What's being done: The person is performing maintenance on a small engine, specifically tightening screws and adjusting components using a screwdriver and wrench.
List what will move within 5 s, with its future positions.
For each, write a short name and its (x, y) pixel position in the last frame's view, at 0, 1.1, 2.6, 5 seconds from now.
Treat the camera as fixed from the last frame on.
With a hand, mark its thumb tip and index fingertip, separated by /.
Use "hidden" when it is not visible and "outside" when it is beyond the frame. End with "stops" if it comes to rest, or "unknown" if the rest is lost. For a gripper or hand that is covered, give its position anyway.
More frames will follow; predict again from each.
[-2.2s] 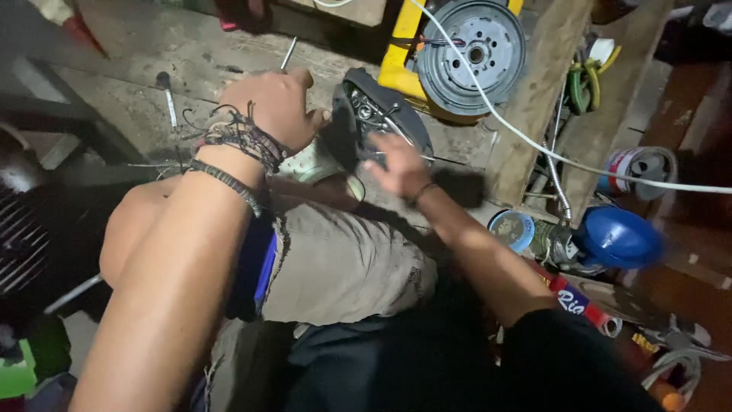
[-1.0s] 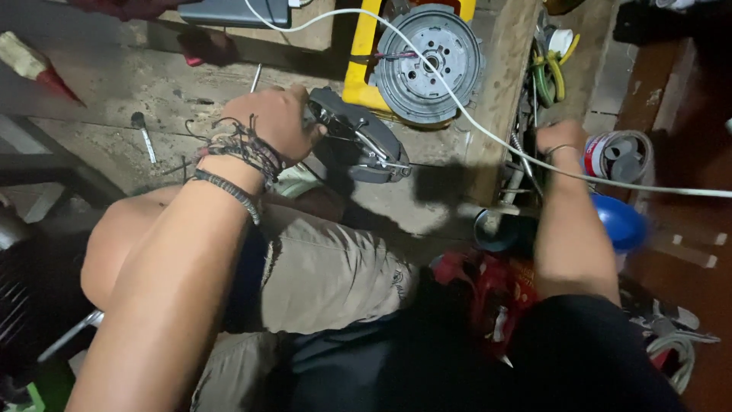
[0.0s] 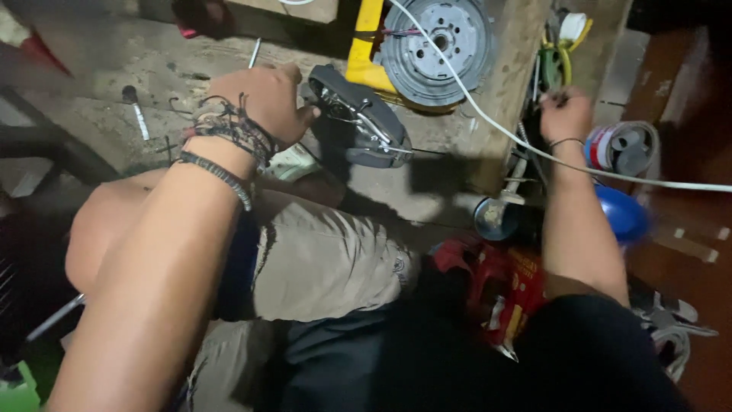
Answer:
gray tool pouch with wrenches: (358, 117) (346, 115) (340, 124) hidden
left hand: (317, 108)/(291, 84) (264, 134)/(248, 117) (264, 127)/(244, 114) outside
right hand: (543, 95)/(550, 97) (364, 148)/(371, 134) (366, 143)/(391, 144) outside

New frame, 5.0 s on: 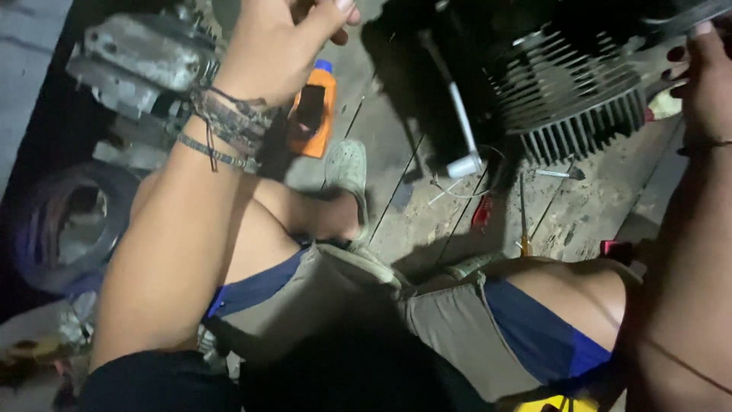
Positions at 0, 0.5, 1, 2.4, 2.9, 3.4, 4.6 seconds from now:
right hand: (698, 28)/(681, 37) (705, 67)/(709, 67) (704, 107)/(712, 107) (652, 135)/(664, 138) (675, 165)/(679, 167) (681, 152)/(685, 144) (657, 124)/(662, 123)

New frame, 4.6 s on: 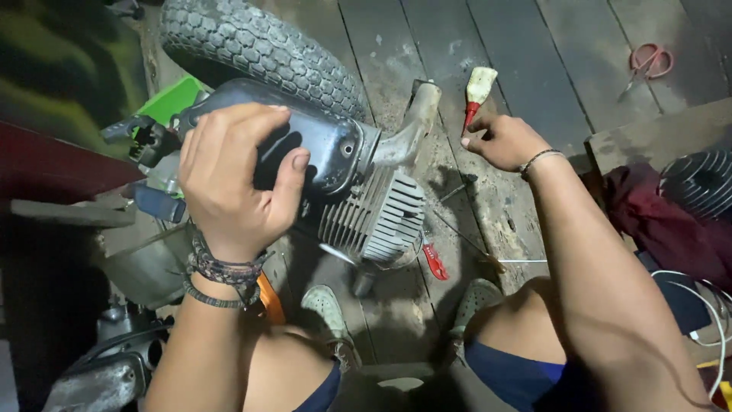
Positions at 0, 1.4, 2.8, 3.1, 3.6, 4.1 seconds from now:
left hand: (299, 145)/(284, 116) (384, 169)/(367, 121) (413, 152)/(403, 116) (496, 224)/(501, 185) (497, 208)/(501, 179) (479, 200)/(483, 171)
right hand: (464, 141)/(470, 131) (503, 148)/(509, 144) (518, 156)/(527, 147) (521, 157)/(531, 148) (534, 167)/(541, 154) (519, 165)/(526, 151)

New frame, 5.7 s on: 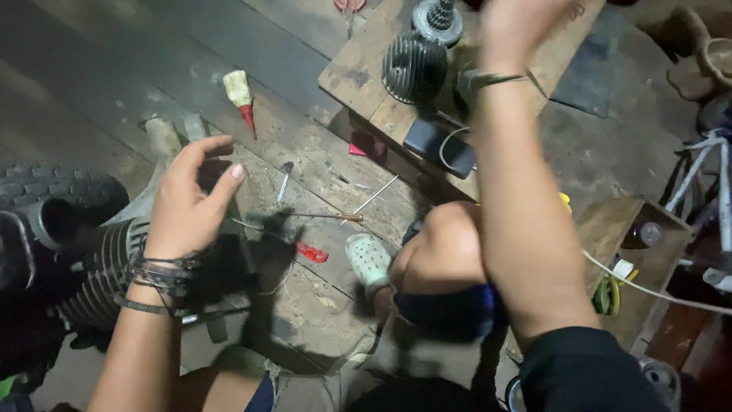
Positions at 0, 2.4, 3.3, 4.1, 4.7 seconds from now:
red-handled wire brush: (292, 244) (292, 244) (292, 244) (291, 242) (268, 173)
left hand: (238, 167)/(232, 140) outside unknown

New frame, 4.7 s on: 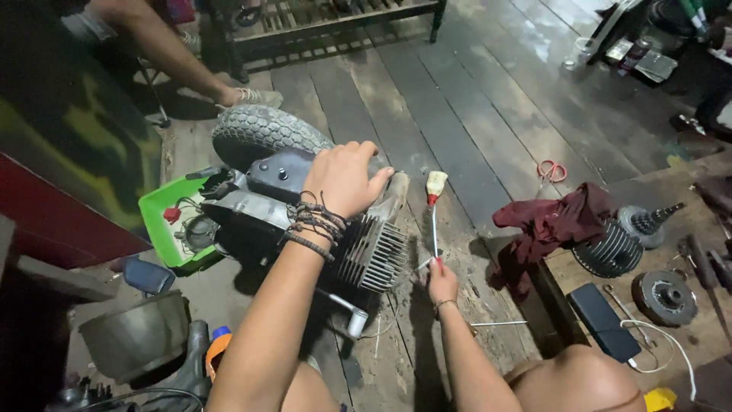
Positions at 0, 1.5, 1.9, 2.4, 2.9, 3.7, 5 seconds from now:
red-handled wire brush: (435, 243) (427, 200) (420, 195) (431, 199) (424, 180) (417, 228) (425, 251)
left hand: (390, 170)/(375, 154) (401, 191)/(388, 174) (401, 190)/(387, 172) (399, 189)/(386, 169) (400, 193)/(387, 172) (398, 192)/(386, 172) (399, 187)/(392, 162)
right hand: (431, 259)/(432, 268) (424, 225)/(414, 233) (422, 216)/(413, 225) (424, 216)/(422, 224) (422, 209)/(420, 219) (407, 248)/(395, 255) (411, 268)/(399, 274)

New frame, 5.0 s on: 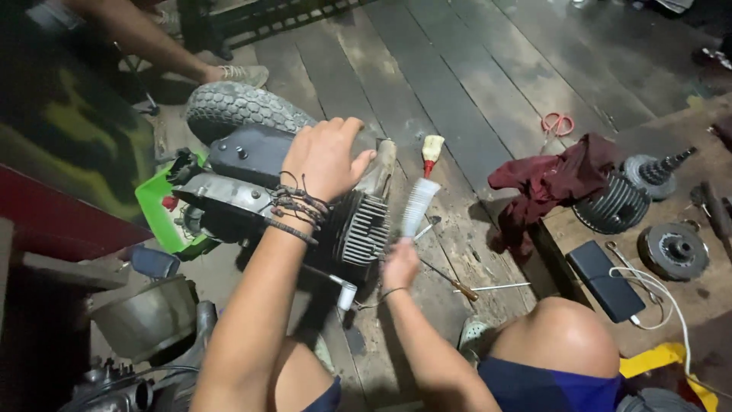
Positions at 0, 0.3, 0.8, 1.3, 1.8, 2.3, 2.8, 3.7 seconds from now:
red-handled wire brush: (413, 220) (377, 186) (429, 144) (403, 173) (438, 136) (434, 162) (423, 160) (384, 164)
left hand: (370, 155)/(361, 129) (366, 140)/(356, 114) (366, 135)/(348, 109) (362, 120)/(344, 108) (338, 138)/(324, 115) (308, 144)/(293, 126) (323, 187)/(300, 158) (311, 166)/(292, 148)
right hand: (403, 239)/(392, 245) (391, 192)/(393, 205) (428, 161)/(435, 171) (414, 185)/(414, 201) (451, 152)/(467, 171) (441, 189)/(440, 201) (405, 200)/(422, 204) (387, 220)/(413, 197)

